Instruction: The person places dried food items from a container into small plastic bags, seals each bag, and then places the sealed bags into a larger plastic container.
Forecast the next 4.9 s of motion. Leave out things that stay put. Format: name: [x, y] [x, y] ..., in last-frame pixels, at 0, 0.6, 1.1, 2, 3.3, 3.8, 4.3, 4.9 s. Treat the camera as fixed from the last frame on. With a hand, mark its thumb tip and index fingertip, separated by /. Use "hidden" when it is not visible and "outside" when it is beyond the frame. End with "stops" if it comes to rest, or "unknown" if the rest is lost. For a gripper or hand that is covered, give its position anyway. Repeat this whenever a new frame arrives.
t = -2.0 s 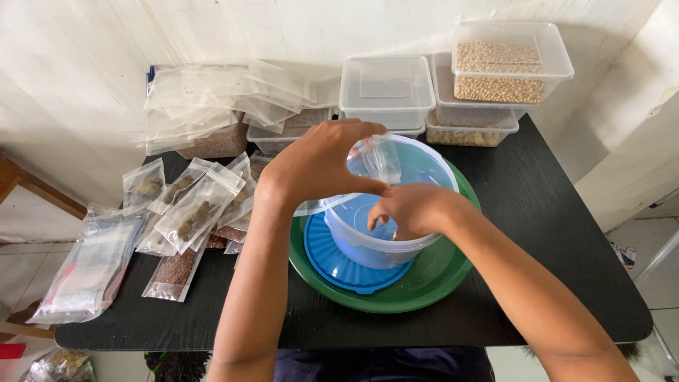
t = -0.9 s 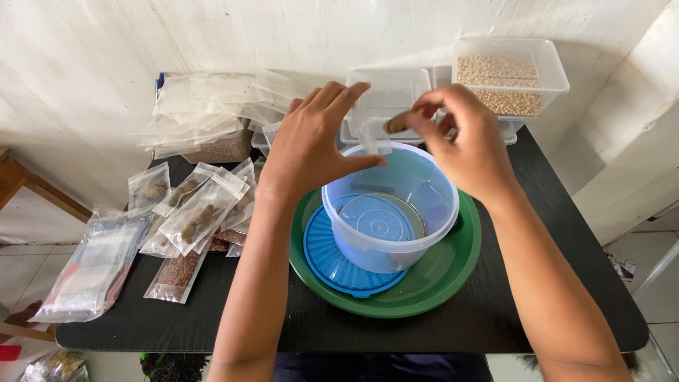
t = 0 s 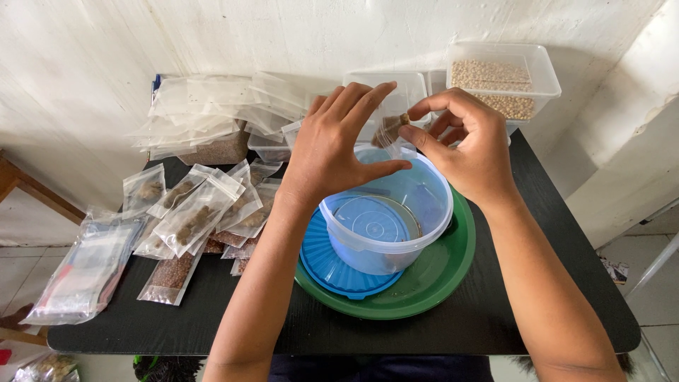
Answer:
small clear zip bag: [355, 136] [357, 138] [364, 134] [384, 170] [387, 157] [392, 159] stops
oblong brown dried root piece: [388, 131] [369, 141] [378, 152] [395, 173] [393, 162] [400, 164] stops
left hand: [415, 165]/[393, 87] [414, 159]/[387, 79] [405, 150]/[402, 90] [398, 125]/[394, 108] [394, 119]/[395, 123] [403, 122]/[402, 127] [401, 123]/[399, 132] [400, 125]/[395, 135]
right hand: [401, 130]/[410, 118] [412, 122]/[395, 134] [386, 146]/[368, 147] [408, 129]/[416, 133] [407, 126]/[433, 102] [408, 126]/[429, 104] [407, 127]/[427, 105] [405, 127]/[424, 108]

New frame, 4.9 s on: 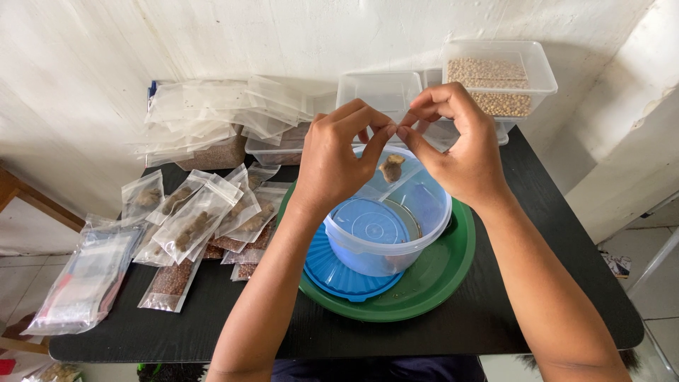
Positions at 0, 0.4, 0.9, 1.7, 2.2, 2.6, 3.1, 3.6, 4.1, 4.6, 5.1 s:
small clear zip bag: [387, 162] [387, 162] [378, 154] [379, 159] [371, 157] [371, 157] [374, 154] [313, 157] [220, 189] [223, 199] [223, 199]
oblong brown dried root piece: [392, 168] [390, 168] [384, 161] [376, 170] [378, 163] [377, 163] [381, 162] [318, 168] [220, 200] stops
left hand: [391, 127]/[386, 137] [389, 129]/[391, 131] [372, 118]/[378, 121] [381, 127]/[382, 127] [390, 129]/[388, 126] [393, 129]/[392, 128] [393, 130]/[391, 124] [332, 135]/[320, 120] [216, 188]/[205, 160] [240, 181]/[223, 157] [288, 122]/[281, 93]
right hand: [396, 130]/[414, 111] [400, 127]/[415, 117] [401, 124]/[429, 103] [387, 134]/[406, 106] [402, 126]/[416, 100] [398, 129]/[416, 105] [404, 120]/[429, 92] [346, 125]/[359, 116] [254, 180]/[247, 179] [289, 161]/[295, 158] [317, 115]/[315, 104]

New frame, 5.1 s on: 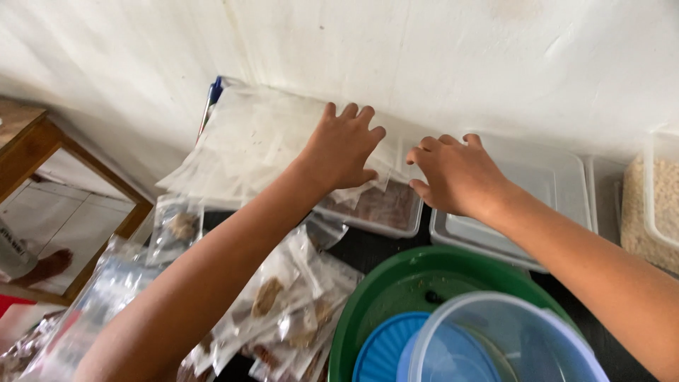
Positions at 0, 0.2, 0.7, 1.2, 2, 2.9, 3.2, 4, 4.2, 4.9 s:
small clear zip bag: [390, 151] [397, 142] [402, 127] [508, 243] outside outside outside outside outside outside
left hand: [371, 176]/[373, 136] [386, 173]/[387, 127] [378, 142]/[382, 129] [471, 228]/[473, 214] outside outside outside outside outside outside
right hand: [414, 183]/[414, 163] [415, 180]/[416, 155] [425, 178]/[431, 155] [603, 270]/[582, 248] outside outside outside outside outside outside

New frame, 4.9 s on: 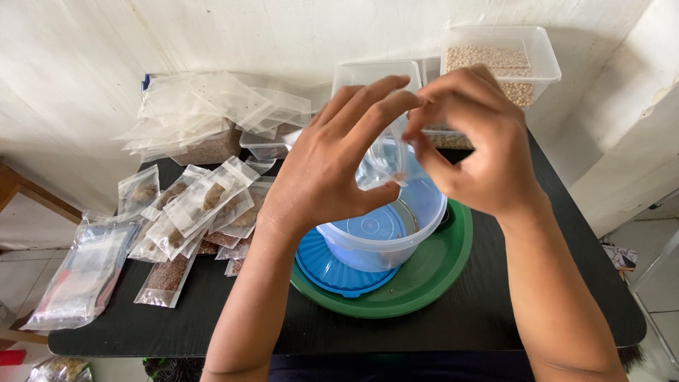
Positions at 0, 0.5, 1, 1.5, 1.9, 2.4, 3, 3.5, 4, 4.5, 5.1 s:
small clear zip bag: [371, 159] [346, 170] [358, 177] [362, 184] [371, 183] [343, 172] [342, 183] [342, 181] [333, 171] [334, 153] [337, 150]
knobby brown dried root piece: hidden hidden hidden hidden hidden hidden hidden hidden [370, 180] [383, 134] [368, 143]
left hand: [390, 182]/[417, 103] [374, 203]/[416, 119] [384, 212]/[407, 143] [391, 220]/[419, 161] [406, 223]/[423, 159] [372, 211]/[369, 124] [377, 218]/[353, 155] [377, 216]/[351, 153] [363, 214]/[346, 145] [371, 199]/[354, 115] [377, 190]/[351, 102]
right hand: [412, 125]/[411, 134] [410, 198]/[364, 197] [391, 217]/[350, 197] [382, 231]/[378, 223] [392, 224]/[411, 222] [408, 156]/[390, 168] [377, 243]/[371, 231] [385, 244]/[377, 244] [362, 206]/[366, 191] [388, 141]/[388, 120] [367, 143]/[377, 132]

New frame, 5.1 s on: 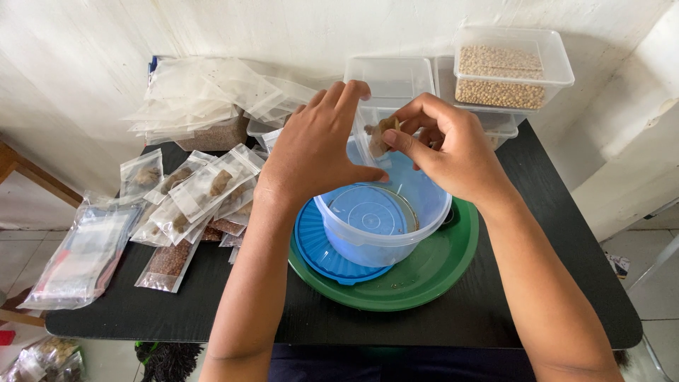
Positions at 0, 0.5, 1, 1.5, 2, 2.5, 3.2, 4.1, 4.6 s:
small clear zip bag: [350, 141] [355, 140] [358, 137] [360, 138] [363, 138] [372, 140] [378, 133] [382, 145] [381, 153]
knobby brown dried root piece: [382, 136] [379, 141] [370, 142] [361, 146] [361, 146] hidden hidden [389, 160] [383, 168]
left hand: [388, 183]/[367, 93] [391, 185]/[376, 97] [393, 180]/[377, 91] [395, 179]/[378, 93] [400, 178]/[379, 95] [409, 181]/[391, 89] [400, 171]/[385, 96] [388, 111]/[374, 104] [387, 117]/[383, 117]
right hand: [381, 135]/[391, 124] [383, 132]/[391, 120] [392, 122]/[386, 122] [393, 120]/[379, 148] [398, 120]/[379, 149] [383, 118]/[381, 166] [378, 129]/[385, 159] [404, 111]/[405, 101] [395, 124]/[407, 97]

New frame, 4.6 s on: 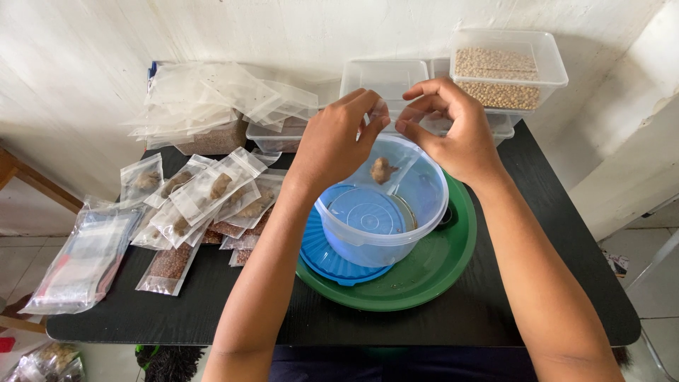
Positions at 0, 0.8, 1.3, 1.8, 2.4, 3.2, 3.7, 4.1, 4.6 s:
left hand: [385, 119]/[381, 119] [384, 128]/[387, 127] [381, 127]/[384, 126] [381, 131]/[384, 131] [383, 124]/[381, 118] [380, 120]/[378, 114] [394, 127]/[394, 120] [387, 123]/[380, 112] [382, 135]/[381, 133]
right hand: [394, 126]/[405, 99] [391, 130]/[398, 105] [390, 131]/[393, 109] [397, 134]/[399, 113] [394, 128]/[404, 103] [401, 125]/[417, 103] [394, 129]/[413, 113] [402, 121]/[419, 96] [389, 132]/[405, 115]

